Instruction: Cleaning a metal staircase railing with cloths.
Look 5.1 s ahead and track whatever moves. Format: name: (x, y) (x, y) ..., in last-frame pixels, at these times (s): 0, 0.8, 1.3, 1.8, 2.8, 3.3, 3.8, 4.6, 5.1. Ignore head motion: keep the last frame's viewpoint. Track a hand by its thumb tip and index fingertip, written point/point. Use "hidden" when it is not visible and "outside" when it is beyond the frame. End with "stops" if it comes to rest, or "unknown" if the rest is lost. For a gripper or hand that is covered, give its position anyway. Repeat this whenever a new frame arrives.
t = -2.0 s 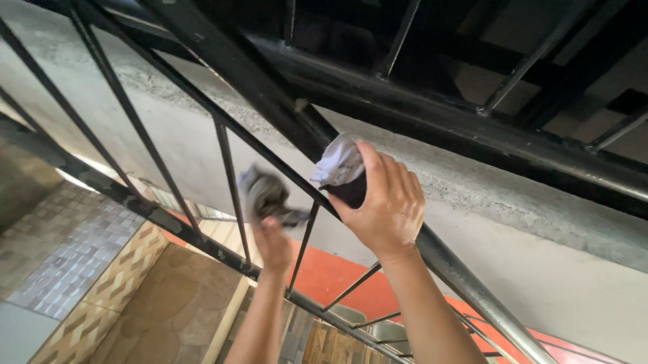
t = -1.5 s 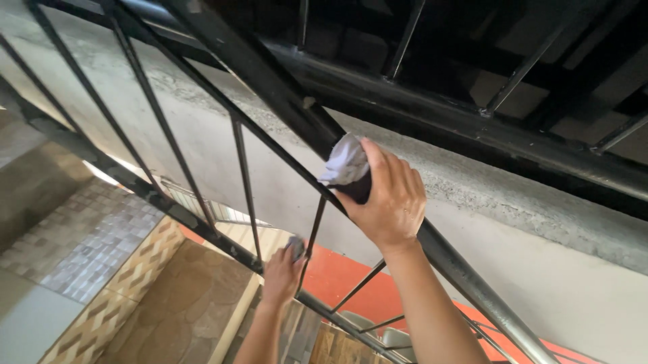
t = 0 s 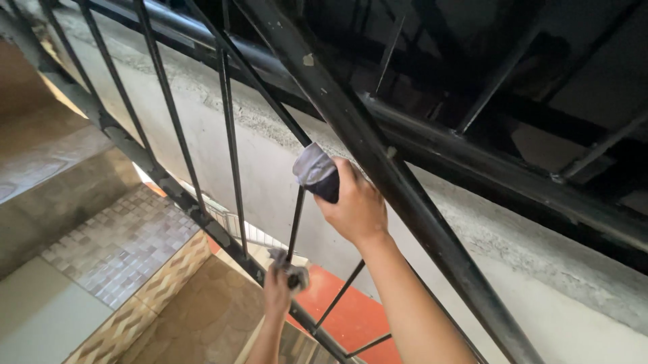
dirty gray and navy cloth: (290, 272) (310, 142) (429, 362) (286, 362) (440, 250) (353, 326) (268, 200) (329, 271) (278, 221)
lavender and navy cloth: (318, 173) (431, 323) (504, 263) (285, 68) (539, 291) (396, 172) (413, 218) (370, 211) (389, 224)
left hand: (284, 270)/(289, 267) (330, 161)/(329, 155) (424, 342)/(442, 337) outside (453, 262)/(454, 252) (340, 319)/(366, 295) (256, 205)/(256, 181) (336, 272)/(329, 264) (289, 228)/(291, 226)
right hand: (320, 195)/(332, 164) (427, 338)/(444, 304) (451, 286)/(543, 242) (284, 103)/(295, 41) (511, 306)/(540, 257) (368, 217)/(414, 137) (381, 242)/(417, 187) (376, 219)/(382, 194) (381, 238)/(389, 201)

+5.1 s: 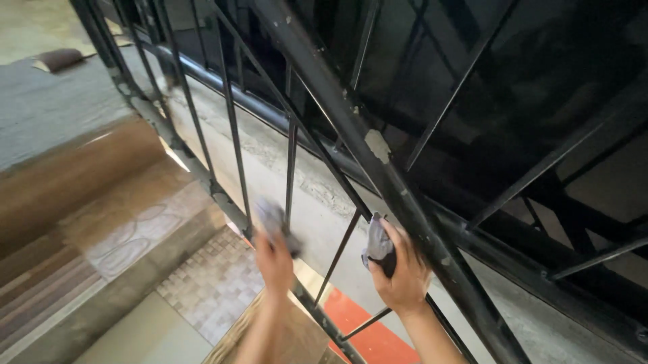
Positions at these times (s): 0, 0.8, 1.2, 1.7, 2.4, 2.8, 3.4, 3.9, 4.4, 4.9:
dirty gray and navy cloth: (273, 224) (418, 341) (279, 260) outside (469, 278) (303, 241) (313, 220) (293, 183) (256, 195) (321, 311)
lavender and navy cloth: (381, 246) (430, 192) (329, 76) (448, 252) (500, 168) (338, 96) (358, 127) (381, 165) (437, 217) (411, 256)
left hand: (283, 233)/(285, 231) (416, 330)/(408, 333) (258, 248)/(288, 230) (377, 38)/(365, 3) (474, 331)/(473, 321) (301, 267)/(320, 231) (318, 227)/(323, 207) (312, 197)/(294, 177) (271, 210)/(270, 201) (319, 302)/(321, 285)
right hand: (371, 258)/(384, 223) (371, 219)/(448, 152) (326, 111)/(359, 65) (440, 276)/(458, 236) (484, 213)/(489, 185) (328, 134)/(361, 61) (349, 154)/(372, 98) (365, 190)/(392, 129) (398, 240)/(444, 176) (400, 289)/(434, 230)

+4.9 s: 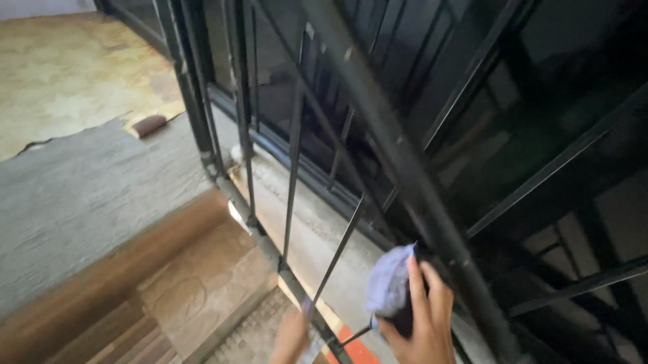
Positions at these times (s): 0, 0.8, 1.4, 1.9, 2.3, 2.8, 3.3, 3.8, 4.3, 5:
dirty gray and navy cloth: (308, 329) (269, 46) (425, 311) (226, 142) (281, 46) (341, 201) (280, 251) (245, 280) (252, 91) (191, 159)
lavender and navy cloth: (393, 288) (355, 168) (486, 239) (325, 92) (379, 145) (425, 221) (298, 150) (297, 164) (289, 136) (238, 169)
left hand: (306, 319)/(309, 302) (272, 60)/(263, 13) (441, 336)/(442, 321) (225, 144)/(209, 108) (268, 16)/outside (329, 202)/(351, 201) (320, 179)/(301, 165) (253, 271)/(258, 268) (273, 97)/(249, 83) (201, 166)/(202, 160)
right hand: (382, 321)/(416, 264) (348, 197)/(383, 151) (491, 266)/(469, 269) (322, 127)/(359, 59) (368, 168)/(400, 124) (389, 232)/(416, 186) (288, 185)/(318, 127) (293, 183)/(313, 139) (285, 156)/(305, 110) (236, 186)/(247, 153)

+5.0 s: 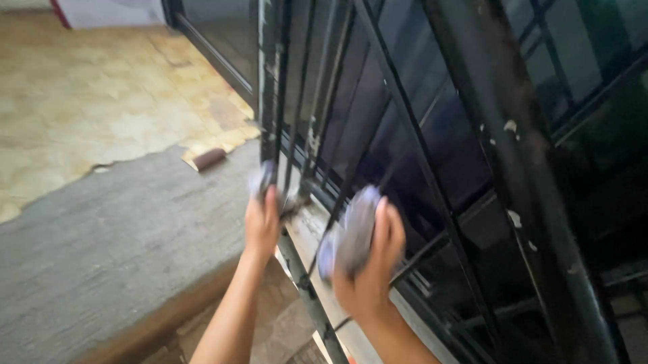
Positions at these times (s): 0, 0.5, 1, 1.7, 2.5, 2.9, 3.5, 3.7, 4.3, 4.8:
dirty gray and navy cloth: (266, 186) (293, 24) (251, 207) (261, 6) (259, 87) (536, 14) outside outside outside outside
lavender and navy cloth: (351, 235) (354, 136) (342, 151) (354, 162) (355, 166) outside outside outside outside outside
left hand: (277, 197)/(276, 187) (316, 43)/(284, 28) (250, 195)/(255, 191) (294, 27)/outside (248, 104)/(257, 96) (576, 49)/(582, 8) outside outside outside outside
right hand: (342, 253)/(370, 220) (331, 134)/(369, 127) (324, 151)/(362, 143) (333, 164)/(370, 153) (351, 184)/(386, 152) outside outside outside outside outside

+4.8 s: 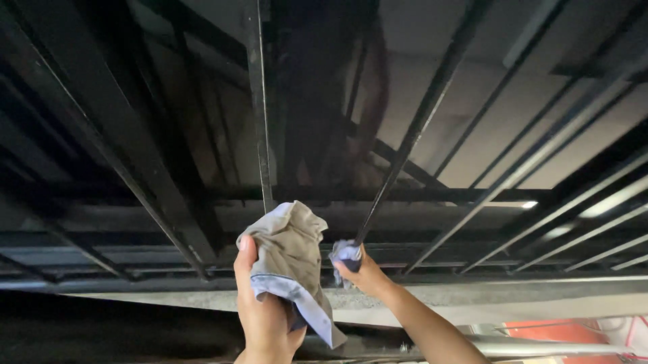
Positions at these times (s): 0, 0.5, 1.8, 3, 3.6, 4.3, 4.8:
dirty gray and navy cloth: (289, 265) (291, 256) (318, 249) (335, 225) (309, 202) (320, 201) (311, 219)
lavender and navy cloth: (346, 260) (346, 295) (399, 195) (395, 223) (474, 89) (364, 285) (484, 79)
left hand: (240, 243)/(280, 222) (230, 201)/(270, 190) (319, 261)/(328, 243) (336, 260)/(330, 230) (342, 203)/(333, 184) (342, 207)/(339, 193) (322, 231)/(327, 211)
right hand: (339, 263)/(344, 247) (338, 290)/(336, 270) (413, 196)/(397, 183) (368, 231)/(393, 207) (445, 95)/(508, 83) (357, 282)/(381, 267) (513, 30)/(583, 1)

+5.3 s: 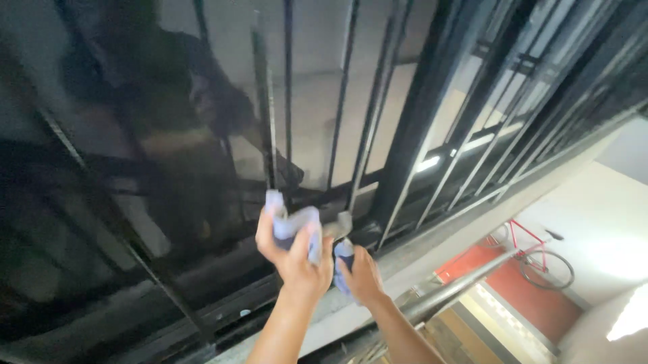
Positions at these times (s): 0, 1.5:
dirty gray and navy cloth: (298, 226) (348, 173)
lavender and navy cloth: (344, 263) (387, 238)
left hand: (330, 222)/(315, 211) (365, 172)/(327, 154)
right hand: (339, 255)/(354, 244) (375, 229)/(391, 227)

